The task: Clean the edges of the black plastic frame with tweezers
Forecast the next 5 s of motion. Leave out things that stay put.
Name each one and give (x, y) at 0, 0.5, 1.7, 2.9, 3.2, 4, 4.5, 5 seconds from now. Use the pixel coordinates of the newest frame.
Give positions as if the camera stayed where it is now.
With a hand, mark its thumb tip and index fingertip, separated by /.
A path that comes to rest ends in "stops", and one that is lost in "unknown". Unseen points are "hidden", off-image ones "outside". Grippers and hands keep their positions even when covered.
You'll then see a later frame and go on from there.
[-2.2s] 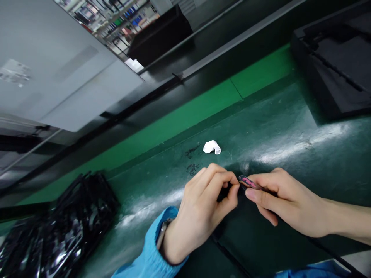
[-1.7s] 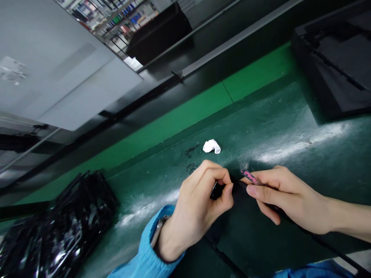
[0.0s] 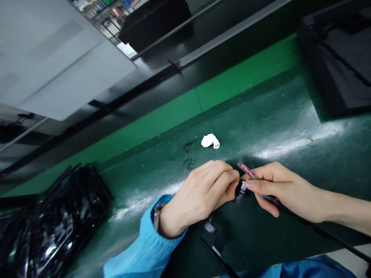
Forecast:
black plastic frame: (272, 236) (270, 236) (239, 229) (229, 236) (228, 236) (233, 234) stops
pink and black tweezers: (255, 180) (256, 179) (260, 155) (260, 170) (259, 172) (257, 167) stops
left hand: (236, 179)/(238, 182) (231, 177)/(234, 183) (233, 172)/(232, 174) (234, 178)/(220, 186) stops
right hand: (242, 180)/(262, 206) (242, 179)/(261, 203) (256, 163)/(255, 179) (245, 176)/(247, 187) (245, 178)/(251, 192) (240, 179)/(252, 188) stops

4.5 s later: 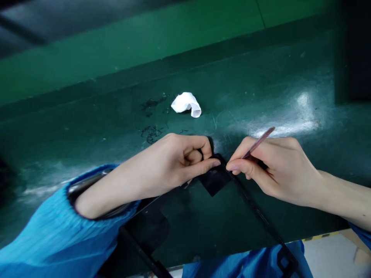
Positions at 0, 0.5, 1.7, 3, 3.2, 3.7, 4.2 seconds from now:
black plastic frame: (208, 232) (208, 232) (209, 232) (243, 207) (240, 208) (241, 208) (244, 213)
pink and black tweezers: (251, 151) (252, 151) (266, 126) (267, 163) (269, 159) (274, 154) (276, 159)
left hand: (219, 163)/(198, 169) (219, 162)/(198, 169) (222, 161)/(204, 170) (230, 153)/(206, 151) (221, 142)/(209, 149) (199, 126)/(209, 121) (180, 122)/(182, 129)
right hand: (228, 165)/(242, 174) (228, 165)/(243, 176) (255, 141)/(256, 165) (248, 175)/(228, 176) (251, 171)/(226, 169) (255, 166)/(230, 166) (255, 170)/(231, 174)

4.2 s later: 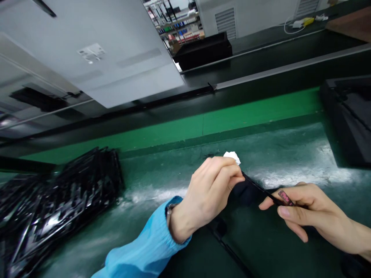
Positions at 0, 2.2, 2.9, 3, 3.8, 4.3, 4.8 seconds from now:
black plastic frame: (271, 236) (260, 229) (242, 217) (228, 203) (305, 145) (301, 156) (301, 156)
pink and black tweezers: (290, 202) (357, 247) outside outside (320, 177) (273, 161) (260, 145)
small white cloth: (232, 157) (232, 157) (232, 157) (232, 157) (232, 157) (232, 157) (247, 145)
left hand: (237, 174)/(238, 177) (222, 178)/(220, 174) (196, 204)/(189, 192) (207, 207)/(200, 194) (241, 166)/(237, 155) (234, 180)/(230, 155) (250, 177)/(234, 143)
right hand: (276, 207)/(259, 211) outside/(304, 229) outside outside (325, 180)/(320, 180) (274, 174)/(268, 161) (254, 145)/(251, 145)

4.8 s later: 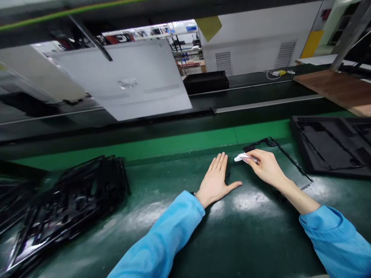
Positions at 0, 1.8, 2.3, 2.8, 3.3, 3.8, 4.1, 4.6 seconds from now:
pink and black tweezers: (249, 158) (249, 167) (283, 205) (302, 271) hidden hidden hidden hidden
small white cloth: (240, 157) (237, 181) (239, 207) outside outside outside outside outside
left hand: (242, 183)/(230, 156) (232, 180)/(229, 184) (231, 204)/(232, 200) outside/(290, 276) outside outside outside (275, 199)/(273, 188)
right hand: (245, 157)/(243, 158) (241, 174)/(235, 169) (283, 194)/(263, 202) outside/(274, 262) outside outside outside/(280, 274) outside

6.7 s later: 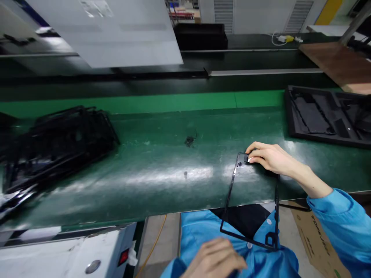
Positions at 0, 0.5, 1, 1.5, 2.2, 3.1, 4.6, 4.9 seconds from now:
black plastic frame: (253, 201) (251, 187) (252, 178) (251, 177) (248, 182) (245, 180) (244, 184) (244, 184)
small white cloth: (249, 160) (242, 161) (234, 156) (230, 165) (230, 170) (230, 160) (237, 173) (237, 174)
right hand: (251, 158)/(251, 164) (246, 158)/(239, 160) (242, 154)/(237, 161) (240, 163)/(235, 170) (240, 166)/(235, 173) (239, 156)/(236, 164) (240, 171)/(235, 170) (239, 171)/(236, 175)

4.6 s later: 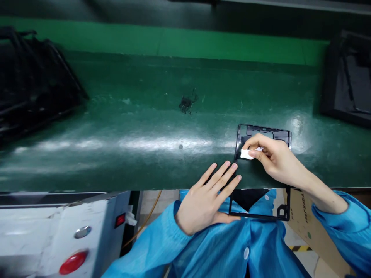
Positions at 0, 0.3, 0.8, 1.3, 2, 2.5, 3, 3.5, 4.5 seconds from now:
black plastic frame: (261, 172) (262, 172) (264, 166) (265, 164) stops
small white cloth: (247, 154) (247, 155) (243, 143) (241, 138) (240, 138) (240, 139) (241, 139) (241, 138) (240, 155)
left hand: (244, 221)/(240, 177) (244, 219)/(241, 176) (247, 193)/(243, 145) (244, 176)/(249, 122) (244, 176)/(249, 122) (245, 175)/(250, 122) (245, 175)/(249, 122) (246, 176)/(250, 122) (244, 147)/(251, 124)
right hand: (251, 151)/(244, 150) (250, 151)/(246, 156) (252, 139)/(248, 144) (252, 135)/(244, 136) (256, 138)/(247, 143) (251, 138)/(247, 144) (254, 136)/(247, 142) (253, 134)/(248, 142) (249, 151)/(245, 157)

